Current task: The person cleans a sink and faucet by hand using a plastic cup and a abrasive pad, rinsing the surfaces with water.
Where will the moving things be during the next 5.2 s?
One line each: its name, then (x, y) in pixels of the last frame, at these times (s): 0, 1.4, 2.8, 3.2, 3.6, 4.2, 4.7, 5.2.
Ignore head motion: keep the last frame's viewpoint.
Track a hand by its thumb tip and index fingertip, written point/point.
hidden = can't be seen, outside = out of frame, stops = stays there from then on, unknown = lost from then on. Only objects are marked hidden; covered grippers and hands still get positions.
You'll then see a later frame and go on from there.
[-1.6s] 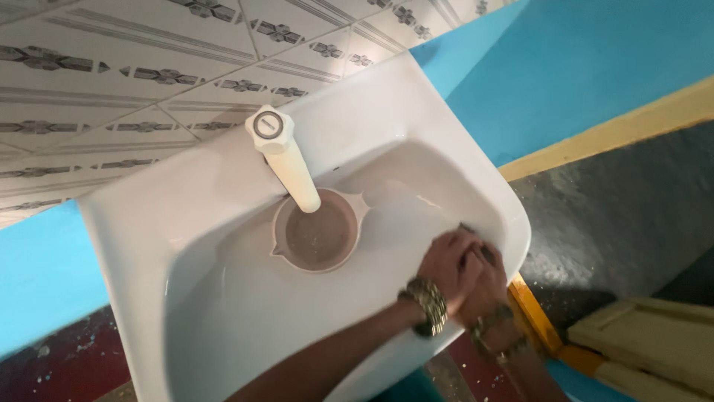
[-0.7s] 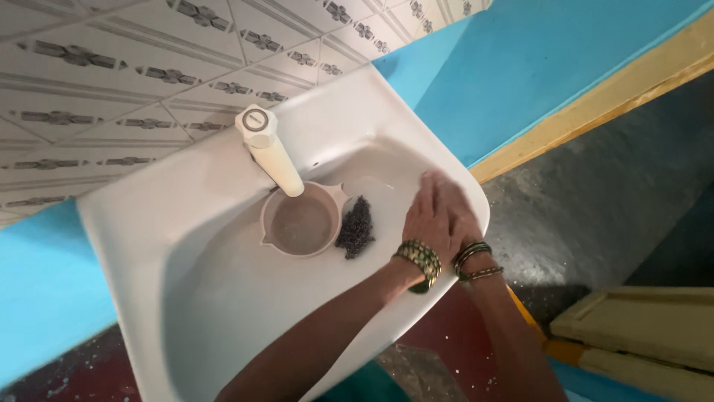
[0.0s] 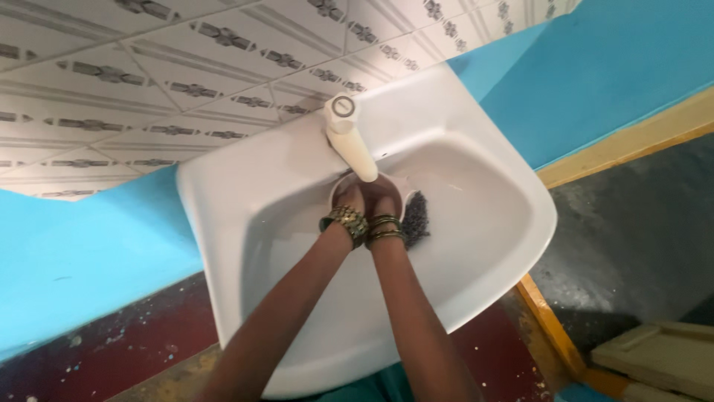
left hand: (360, 188)/(376, 197) (548, 209)/(519, 171) (544, 211)/(520, 179) (546, 208)/(520, 177) (543, 208)/(517, 177) (530, 217)/(513, 180) (486, 219)/(469, 188) (406, 194)/(409, 182)
right hand: (379, 192)/(366, 187) (509, 208)/(523, 171) (537, 174)/(530, 164) (534, 173)/(528, 163) (533, 175)/(526, 162) (525, 186)/(529, 155) (513, 222)/(499, 188) (424, 195)/(418, 191)

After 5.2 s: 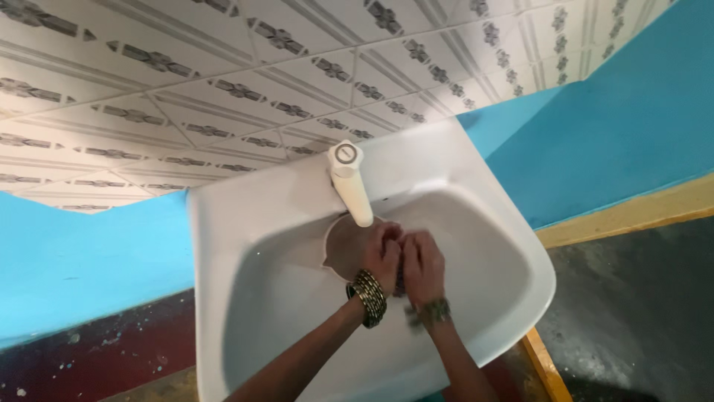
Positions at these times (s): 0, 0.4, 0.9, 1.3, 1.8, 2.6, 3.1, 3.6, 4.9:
left hand: (392, 242)/(398, 229) (351, 228)/(368, 238) (392, 243)/(401, 235) (474, 215)/(481, 219) (502, 270)/(506, 267) (382, 244)/(393, 252) (357, 219)/(375, 229) (463, 309)/(466, 308) (371, 230)/(376, 240)
right hand: (408, 246)/(403, 241) (377, 221)/(366, 221) (412, 221)/(421, 235) (484, 231)/(487, 235) (512, 275)/(508, 274) (404, 254)/(396, 255) (388, 226)/(379, 223) (451, 311)/(448, 314) (383, 231)/(375, 228)

